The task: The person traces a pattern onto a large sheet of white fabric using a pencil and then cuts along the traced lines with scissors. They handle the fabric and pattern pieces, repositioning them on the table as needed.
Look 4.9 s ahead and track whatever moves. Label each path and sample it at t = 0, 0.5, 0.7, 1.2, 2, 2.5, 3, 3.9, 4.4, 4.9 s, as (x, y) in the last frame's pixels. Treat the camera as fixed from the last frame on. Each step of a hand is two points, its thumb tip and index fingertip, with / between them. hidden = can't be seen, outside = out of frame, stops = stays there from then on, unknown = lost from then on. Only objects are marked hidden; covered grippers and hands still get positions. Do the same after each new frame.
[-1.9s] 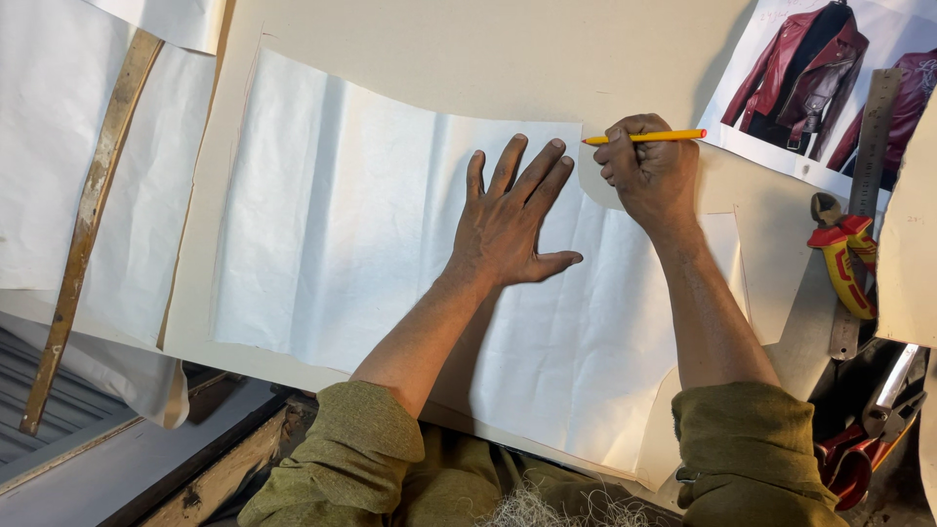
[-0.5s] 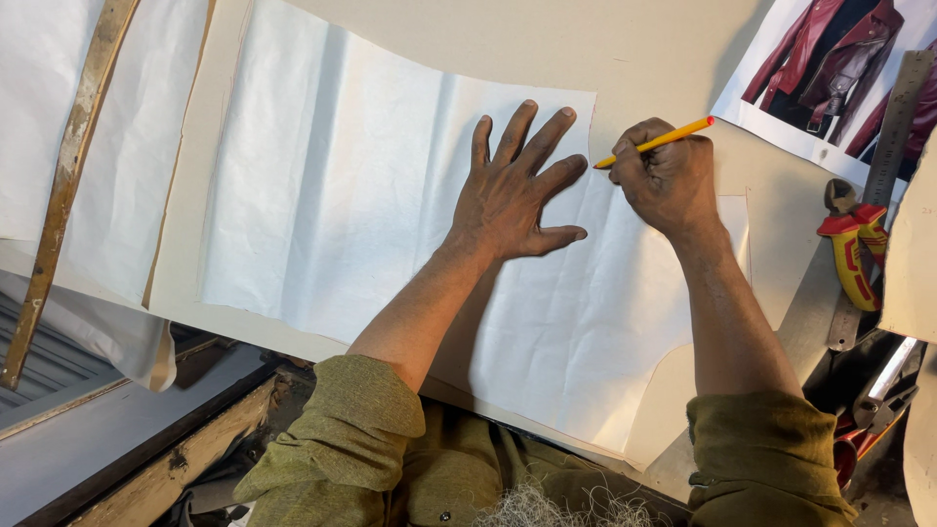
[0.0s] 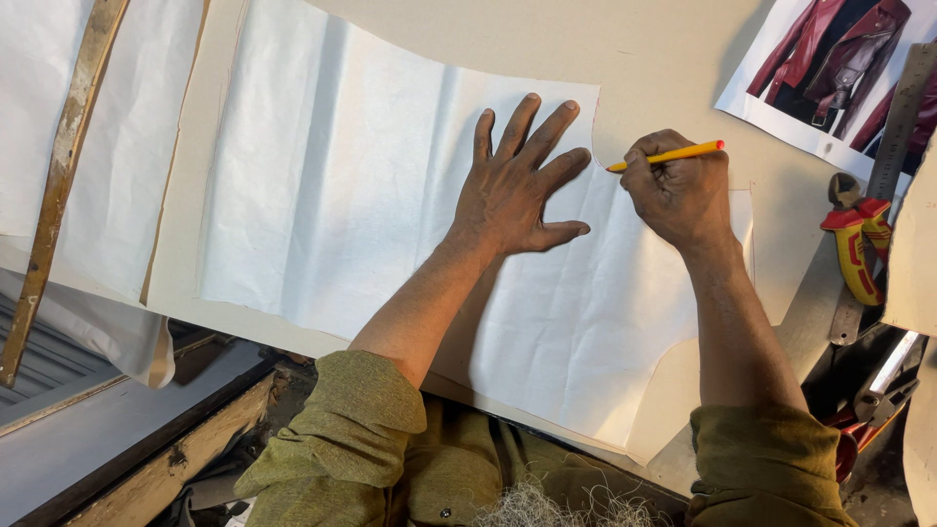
yellow pencil: (666, 155) (706, 209) (673, 216) (684, 224) (753, 243) (788, 249) (582, 224) (585, 228) (565, 130) (550, 116)
left hand: (587, 235)/(580, 162) (583, 236)/(579, 163) (583, 237)/(581, 163) (582, 240)/(581, 165) (580, 238)/(579, 164) (578, 233)/(578, 161) (558, 187)/(578, 149) (375, 152)/(384, 79) (378, 155)/(385, 81) (380, 158)/(388, 85)
right hand: (637, 152)/(634, 160) (679, 182)/(672, 184) (656, 193)/(651, 194) (666, 201)/(661, 203) (736, 215)/(727, 214) (784, 222)/(782, 215) (568, 216)/(576, 195) (575, 218)/(585, 200) (558, 105)/(548, 101) (530, 90)/(531, 95)

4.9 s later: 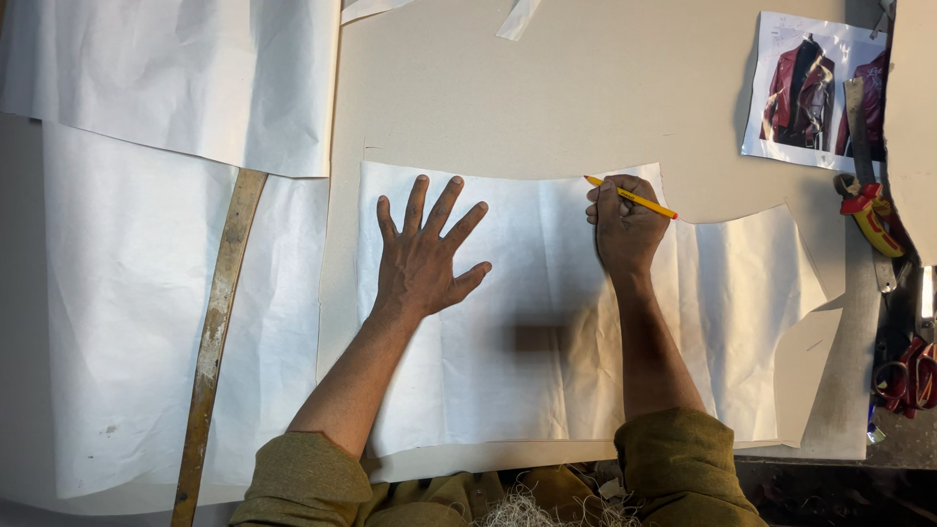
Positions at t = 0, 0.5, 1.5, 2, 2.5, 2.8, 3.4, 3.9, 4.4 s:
yellow pencil: (631, 196) (663, 195) (635, 186) (592, 185) (555, 177) (577, 178) (499, 167) (412, 152) (409, 155)
right hand: (609, 182)/(606, 185) (641, 178)/(639, 182) (609, 176)/(606, 181) (566, 176)/(564, 182) (529, 172)/(527, 177) (549, 172)/(547, 177) (469, 165)/(467, 168) (383, 157)/(382, 154) (381, 165)/(385, 168)

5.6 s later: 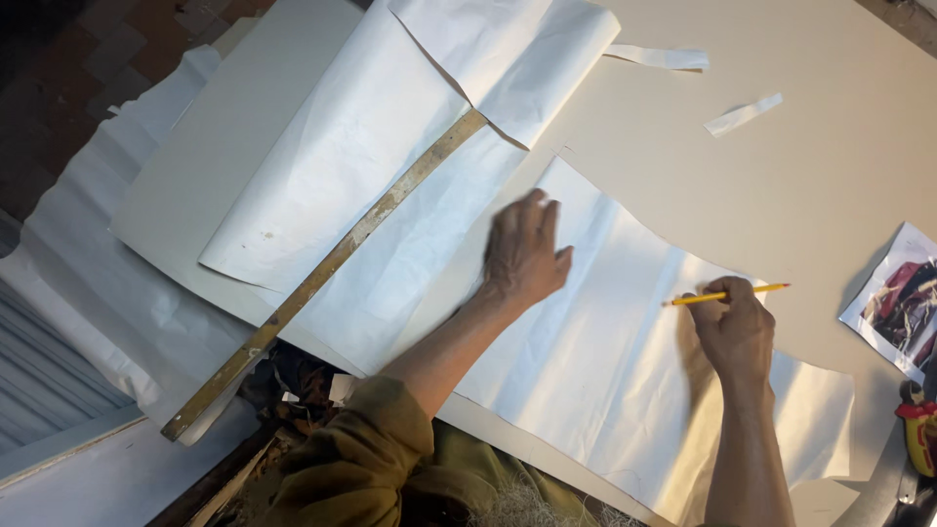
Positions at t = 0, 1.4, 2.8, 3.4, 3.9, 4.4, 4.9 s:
yellow pencil: (726, 294) (909, 524) stops
white paper pattern piece: (637, 351) (747, 245) (721, 307) (725, 287) (720, 285) (716, 284) (737, 308)
left hand: (568, 258)/(551, 210) (608, 403)/(645, 390) (653, 437)/(653, 429) (653, 413)/(642, 400) (651, 412)/(637, 396) (649, 409)/(640, 394) (659, 448)/(664, 452)
right hand: (690, 296)/(713, 287) outside (685, 485)/(701, 465) (667, 472)/(693, 460) (651, 466)/(687, 451) (648, 465)/(682, 447) (693, 499)/(716, 481)

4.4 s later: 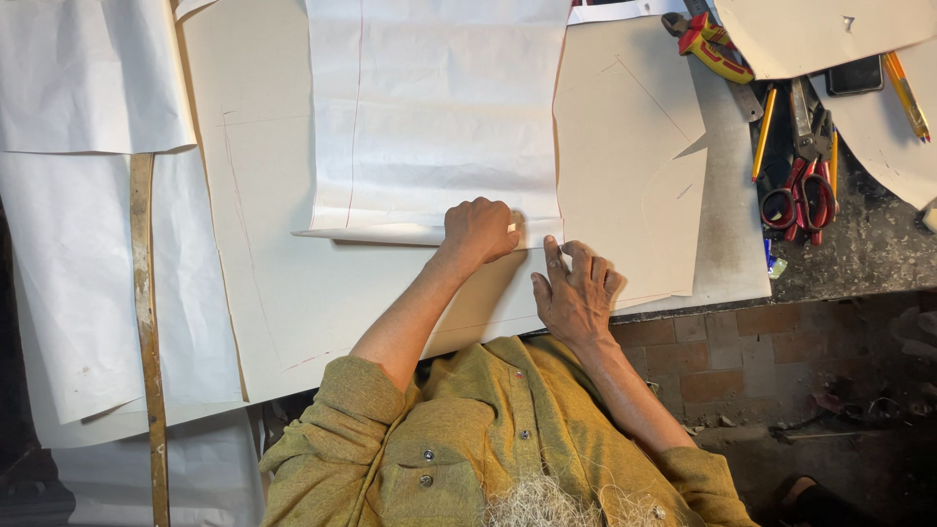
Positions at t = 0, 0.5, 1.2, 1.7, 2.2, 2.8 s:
white paper pattern piece: (436, 95) (430, 104) (329, 231) (360, 223) (733, 22) outside
left hand: (509, 237)/(499, 231) (501, 265)/(510, 265) (151, 272)/(148, 262) (216, 266)/(200, 253) (423, 246)/(420, 234) (643, 62)/(682, 18)
right hand: (537, 281)/(550, 243) (593, 274)/(604, 244) (518, 219)/(607, 140) (419, 261)/(434, 226) (856, 106)/(893, 54) (880, 31)/(893, 8)

